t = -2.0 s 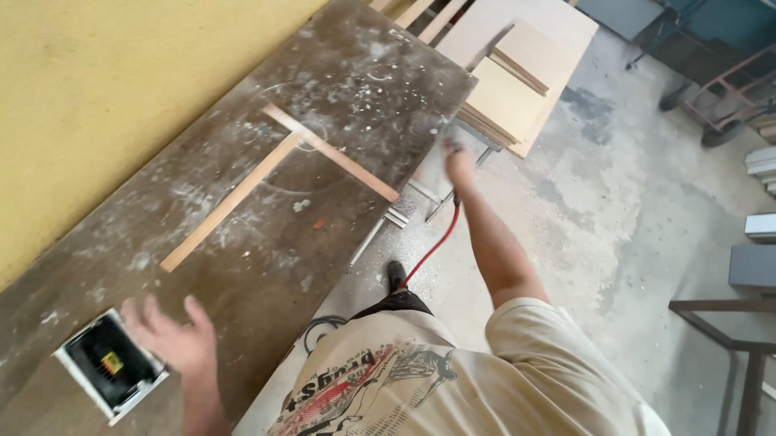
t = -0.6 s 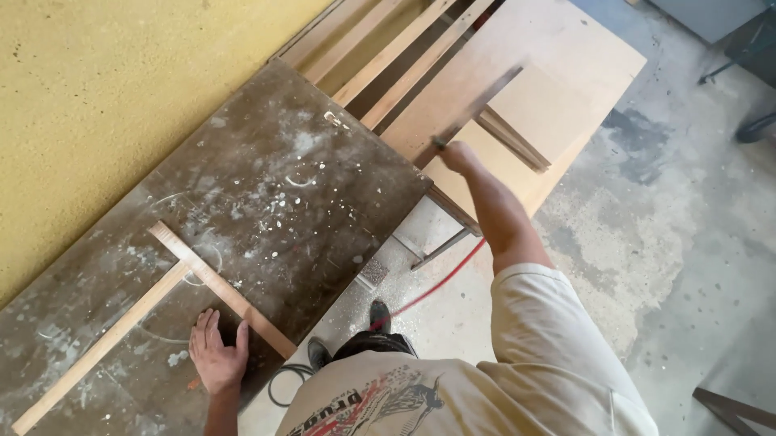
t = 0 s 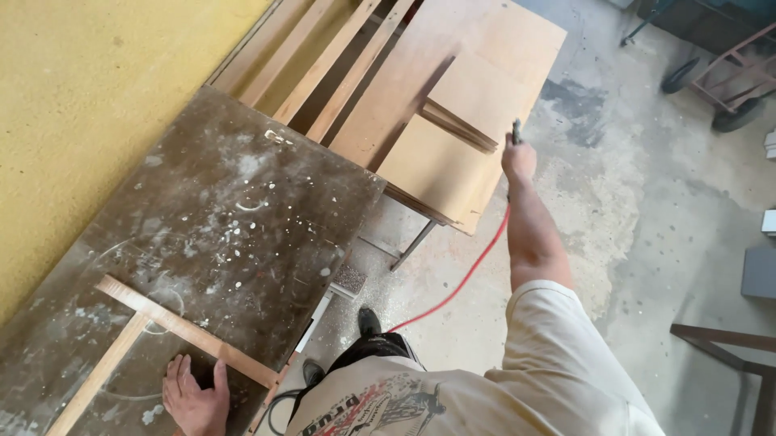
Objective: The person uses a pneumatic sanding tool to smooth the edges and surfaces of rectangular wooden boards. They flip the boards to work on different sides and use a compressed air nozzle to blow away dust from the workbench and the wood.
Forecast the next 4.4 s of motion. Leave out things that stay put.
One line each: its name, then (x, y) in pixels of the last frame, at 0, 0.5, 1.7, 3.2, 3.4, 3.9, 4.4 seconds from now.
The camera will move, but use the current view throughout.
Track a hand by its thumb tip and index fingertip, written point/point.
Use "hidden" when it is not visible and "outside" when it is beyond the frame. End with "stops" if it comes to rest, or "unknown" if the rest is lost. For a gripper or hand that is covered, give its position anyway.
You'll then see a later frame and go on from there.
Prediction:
metal air blow gun with red hose: (517, 132) (459, 88) (415, 104) (424, 49) (441, 54) (296, 264) outside
left hand: (219, 362)/(185, 358) (217, 361)/(186, 358) (216, 363)/(185, 361) (220, 363)/(184, 359) (216, 367)/(180, 363) (237, 389)/(204, 381) outside
right hand: (509, 133)/(506, 152) (452, 89)/(456, 104) (408, 107)/(418, 111) (414, 48)/(418, 64) (432, 52)/(433, 67) (279, 278)/(304, 265) outside

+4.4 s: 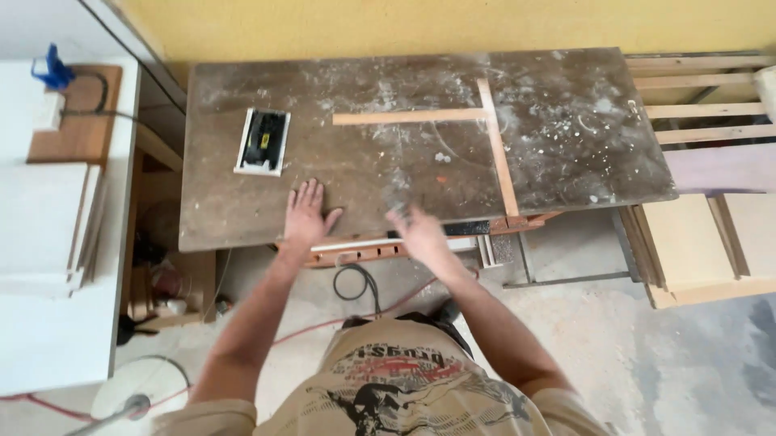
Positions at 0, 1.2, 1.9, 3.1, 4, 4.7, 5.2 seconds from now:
metal air blow gun with red hose: (399, 205) (552, 354) (503, 346) (501, 288) (230, 336) outside outside
left hand: (341, 211)/(321, 186) (536, 386)/(559, 349) (518, 361)/(497, 341) (511, 295)/(497, 311) (300, 387)/(315, 390) outside outside
right hand: (383, 212)/(403, 214) (517, 347)/(536, 335) (576, 316)/(566, 304) (500, 430)/outside (269, 396)/(265, 372) (113, 428)/(136, 412) (109, 363)/(112, 342)

